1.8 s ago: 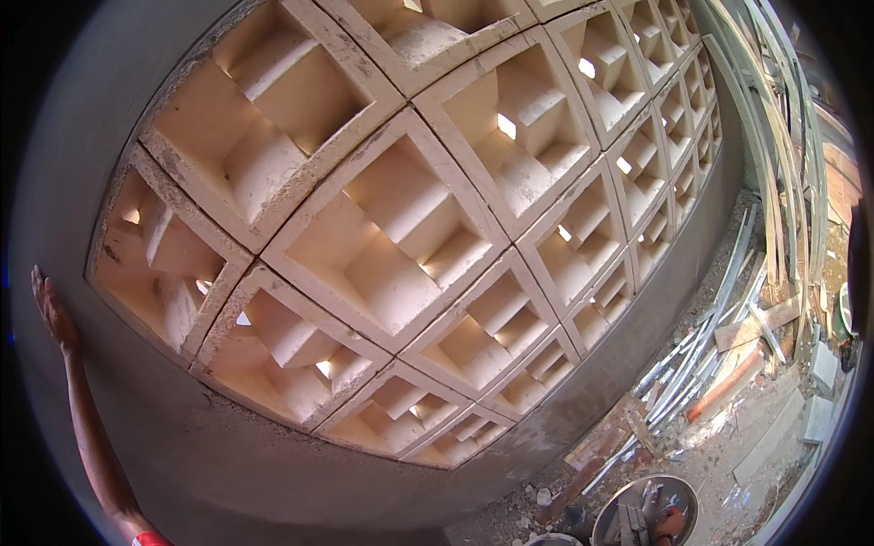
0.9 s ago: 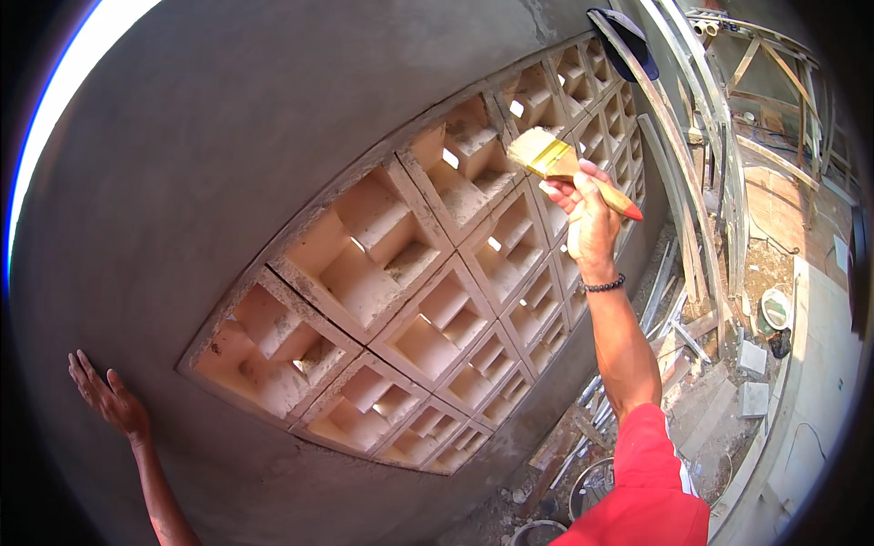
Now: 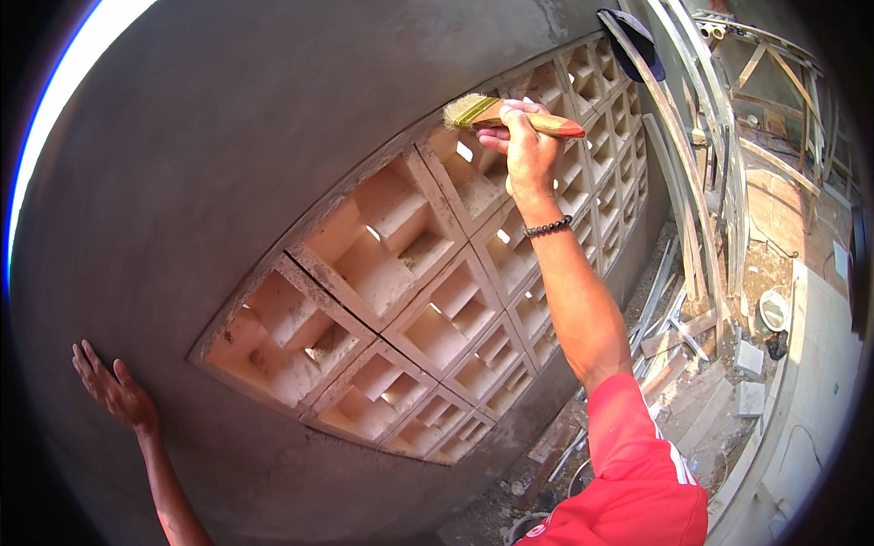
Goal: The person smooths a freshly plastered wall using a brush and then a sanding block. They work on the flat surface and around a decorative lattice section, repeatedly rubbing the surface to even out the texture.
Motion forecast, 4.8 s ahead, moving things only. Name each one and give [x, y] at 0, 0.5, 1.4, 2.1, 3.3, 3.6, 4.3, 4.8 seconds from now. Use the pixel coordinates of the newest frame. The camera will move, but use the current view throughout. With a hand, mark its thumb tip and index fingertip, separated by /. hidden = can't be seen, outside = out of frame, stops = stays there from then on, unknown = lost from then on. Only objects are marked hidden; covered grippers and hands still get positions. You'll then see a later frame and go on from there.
wooden paintbrush with red-tipped handle: [508, 116] [436, 155] [302, 272] [233, 357] [292, 426] [358, 451] [373, 461] [415, 475]
right hand: [507, 108]/[504, 105] [432, 142]/[425, 149] [294, 262]/[290, 268] [222, 347]/[223, 353] [301, 435]/[289, 430] [368, 460]/[356, 455] [380, 470]/[368, 463] [419, 480]/[409, 471]

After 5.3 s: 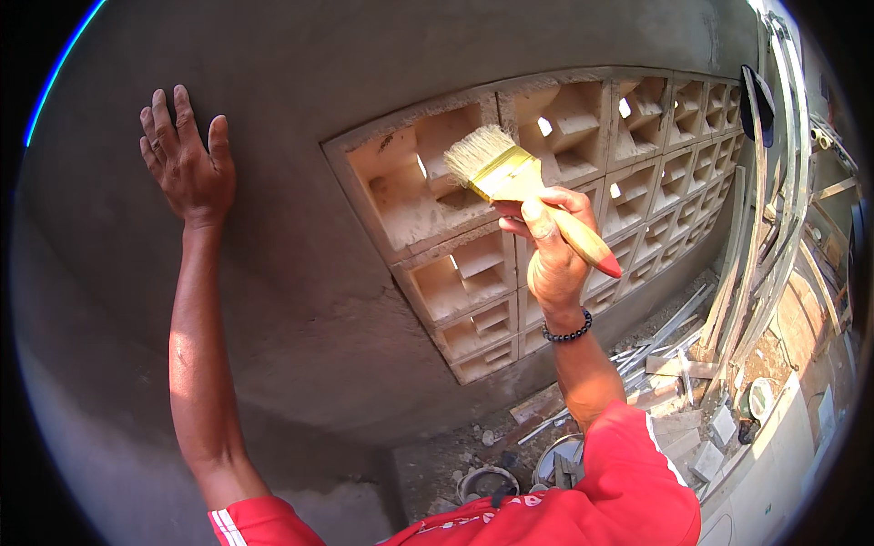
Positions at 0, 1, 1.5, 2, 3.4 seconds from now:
wooden paintbrush with red-tipped handle: [527, 194] [593, 123] [656, 104] [698, 106] [615, 337]
left hand: [218, 115]/[182, 83] [206, 124]/[173, 90] [205, 126]/[171, 92] [202, 128]/[167, 96] [221, 121]/[179, 82]
right hand: [532, 207]/[538, 193] [592, 121]/[591, 119] [655, 98]/[654, 97] [700, 99]/[699, 99] [614, 336]/[615, 330]

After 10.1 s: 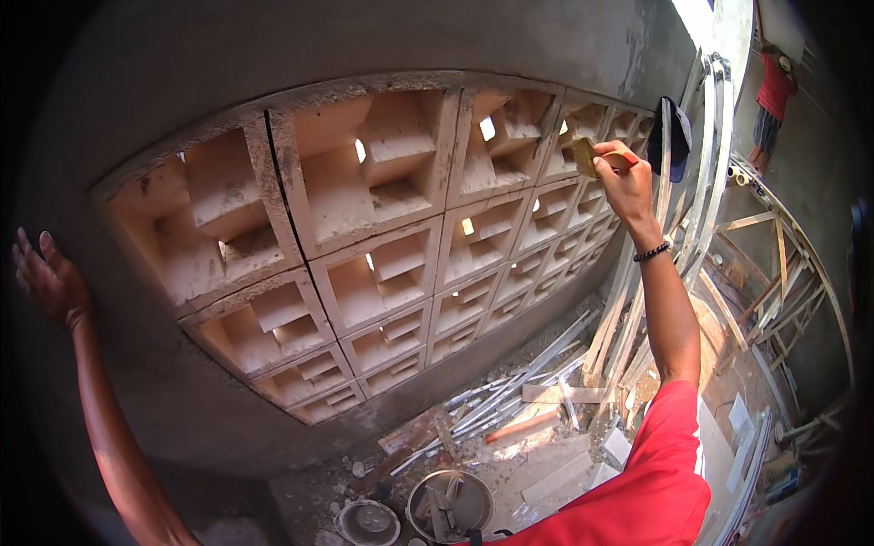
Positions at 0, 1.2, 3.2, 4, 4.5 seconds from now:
wooden paintbrush with red-tipped handle: [602, 158] [418, 265] [188, 321] [200, 335] [382, 474]
right hand: [600, 158]/[598, 149] [439, 277]/[423, 264] [188, 336]/[173, 327] [203, 355]/[199, 348] [389, 477]/[388, 467]

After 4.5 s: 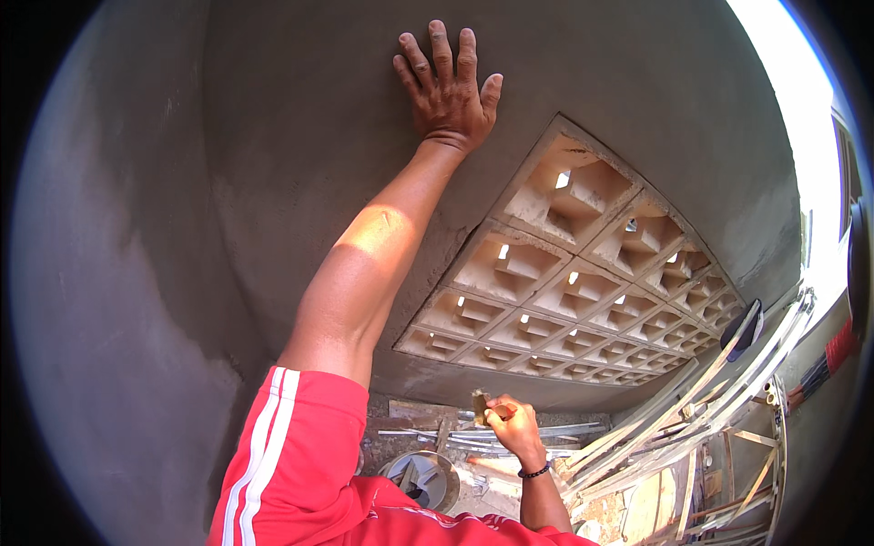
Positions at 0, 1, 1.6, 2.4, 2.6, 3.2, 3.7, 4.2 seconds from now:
wooden paintbrush with red-tipped handle: [488, 408] [452, 545] [439, 501] [423, 502] [423, 502] [423, 502] hidden hidden
left hand: [498, 77]/[466, 34] outside outside outside outside [278, 534]/[274, 535] [277, 470]/[268, 468] [273, 452]/[262, 452]
right hand: [491, 413]/[493, 406] [453, 544]/[452, 542] [439, 501]/[439, 498] [461, 513]/[455, 520] [467, 535]/[461, 534] outside outside outside

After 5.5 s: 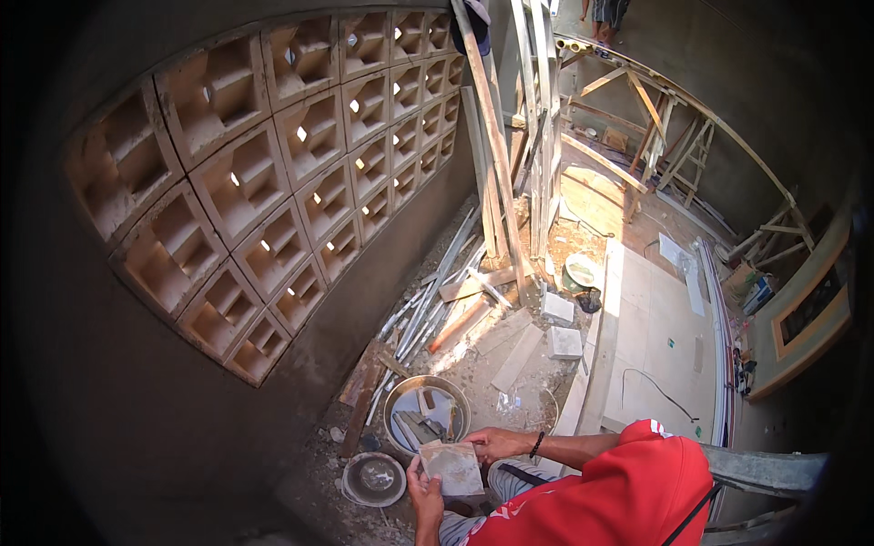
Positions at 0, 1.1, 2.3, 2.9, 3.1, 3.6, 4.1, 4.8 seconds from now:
folded brown sanding paper: [452, 468] [555, 381] [556, 359] [563, 351] [557, 352] [571, 347] [583, 336] [601, 322]
left hand: [438, 476]/[421, 460] [536, 395]/[538, 394] [526, 386]/[532, 376] [545, 373]/[538, 359] [531, 374]/[530, 369] [538, 363]/[537, 356] [542, 366]/[542, 364] [552, 343]/[555, 345]
right hand: [472, 450]/[458, 447] [556, 386]/[550, 375] [569, 366]/[566, 359] [575, 359]/[573, 349] [576, 359]/[575, 347] [589, 356]/[581, 331] [591, 359]/[577, 346] [612, 349]/[599, 331]

